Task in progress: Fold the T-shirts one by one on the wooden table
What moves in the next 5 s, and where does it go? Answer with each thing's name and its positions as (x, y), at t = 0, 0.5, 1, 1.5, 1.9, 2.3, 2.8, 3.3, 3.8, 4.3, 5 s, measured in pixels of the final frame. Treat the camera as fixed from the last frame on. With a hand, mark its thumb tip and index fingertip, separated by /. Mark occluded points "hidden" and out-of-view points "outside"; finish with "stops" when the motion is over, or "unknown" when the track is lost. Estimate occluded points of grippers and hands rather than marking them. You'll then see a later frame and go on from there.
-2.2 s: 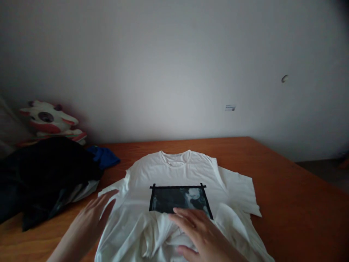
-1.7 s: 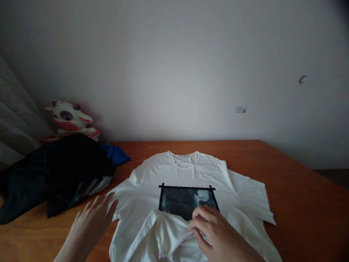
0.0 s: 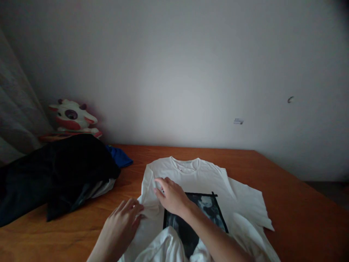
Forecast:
left hand: (135, 214)/(143, 212) (135, 222)/(143, 216) (140, 221)/(146, 214) (138, 220)/(142, 210) (136, 221)/(141, 213) (145, 225)/(150, 219) (146, 225)/(150, 221) (143, 223)/(147, 219) (148, 226)/(149, 223) (147, 223)/(150, 213) (141, 223)/(144, 213)
right hand: (156, 192)/(154, 182) (147, 200)/(154, 189) (148, 209)/(148, 191) (160, 193)/(156, 191) (169, 180)/(177, 193) (184, 171)/(185, 185) (169, 182)/(170, 183) (173, 180)/(174, 174) (170, 181)/(175, 179) (170, 175)/(168, 172) (146, 172)/(152, 162)

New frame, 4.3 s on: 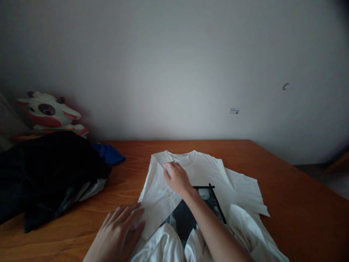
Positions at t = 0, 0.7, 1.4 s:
white T-shirt with dark print: (192, 207) (186, 205) (179, 204)
right hand: (164, 171)/(163, 167) (139, 169)/(146, 158) (153, 185)/(150, 180)

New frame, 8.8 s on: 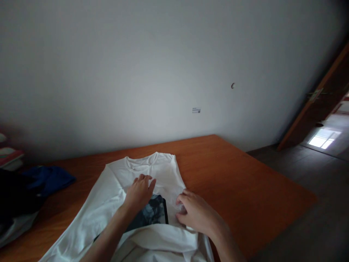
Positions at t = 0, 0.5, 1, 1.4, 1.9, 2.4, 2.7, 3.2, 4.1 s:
white T-shirt with dark print: (143, 213) (144, 209) (144, 210) (144, 211) (143, 211) (142, 211) (143, 211) (142, 210) (143, 199)
left hand: (151, 184)/(152, 183) (157, 176)/(154, 179) (153, 181)/(149, 178) (149, 181)/(147, 174) (159, 187)/(165, 183) (160, 188)/(161, 178) (158, 187)/(154, 176) (160, 174)/(157, 167) (142, 161)/(135, 157)
right hand: (183, 214)/(177, 208) (189, 215)/(177, 207) (188, 215)/(179, 209) (187, 212)/(177, 211) (181, 208)/(177, 205) (183, 208)/(175, 194) (183, 209)/(174, 198) (178, 215)/(171, 205) (178, 213)/(172, 204)

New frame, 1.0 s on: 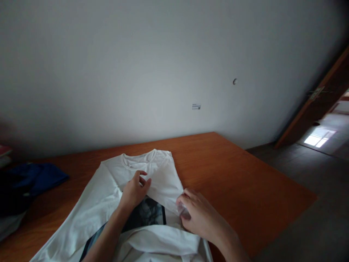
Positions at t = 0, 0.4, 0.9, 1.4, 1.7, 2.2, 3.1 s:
white T-shirt with dark print: (140, 210) (140, 211) (139, 211) (139, 211) (139, 211) (138, 210) (139, 199)
left hand: (150, 179)/(146, 176) (147, 179)/(144, 172) (157, 186)/(162, 181) (157, 187)/(159, 176) (155, 185)/(152, 174) (158, 171)/(154, 164) (139, 158)/(132, 155)
right hand: (186, 215)/(177, 208) (186, 212)/(175, 211) (179, 207)/(175, 204) (182, 207)/(174, 193) (181, 208)/(172, 197) (176, 216)/(169, 205) (177, 213)/(170, 203)

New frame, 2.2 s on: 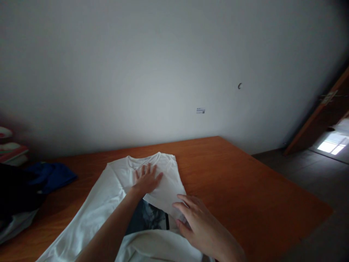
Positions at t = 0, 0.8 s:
white T-shirt with dark print: (142, 213) (143, 202)
left hand: (162, 175)/(158, 167) (144, 160)/(136, 157)

